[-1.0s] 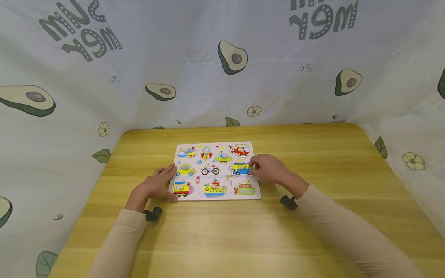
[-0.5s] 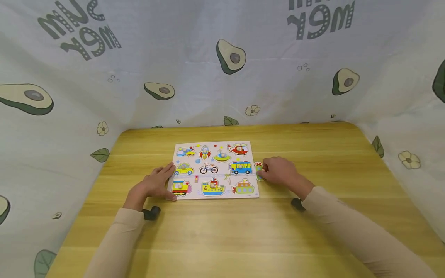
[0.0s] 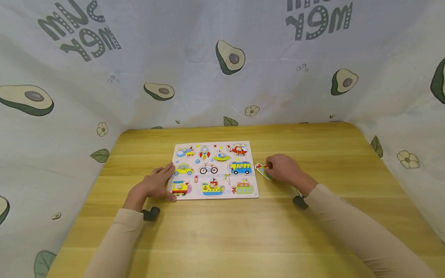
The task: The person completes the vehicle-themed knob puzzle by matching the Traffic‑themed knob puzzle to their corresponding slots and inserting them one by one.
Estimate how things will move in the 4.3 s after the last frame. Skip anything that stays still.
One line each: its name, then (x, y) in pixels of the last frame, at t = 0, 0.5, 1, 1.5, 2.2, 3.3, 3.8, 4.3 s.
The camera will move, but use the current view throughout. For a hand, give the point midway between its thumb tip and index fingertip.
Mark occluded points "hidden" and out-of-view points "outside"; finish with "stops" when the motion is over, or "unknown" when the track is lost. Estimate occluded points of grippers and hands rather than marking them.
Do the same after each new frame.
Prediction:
green and orange submarine puzzle piece: (265, 171) (265, 170) (262, 173) (243, 189) stops
right hand: (277, 172) (277, 170) (273, 174) (257, 190) (252, 189) (290, 185) (314, 196) (318, 197)

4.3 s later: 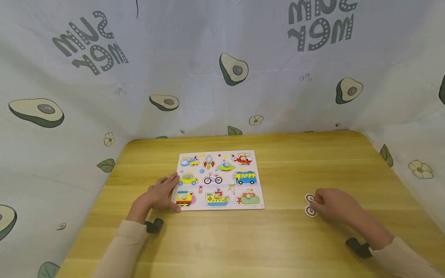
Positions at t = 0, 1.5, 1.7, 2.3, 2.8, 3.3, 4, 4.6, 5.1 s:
bicycle puzzle piece: (311, 205) (302, 190) (295, 187) (271, 180) (244, 173) (220, 174) (213, 181) stops
right hand: (325, 207) (311, 191) (304, 187) (281, 181) (253, 174) (229, 174) (222, 182) (219, 179) (219, 179)

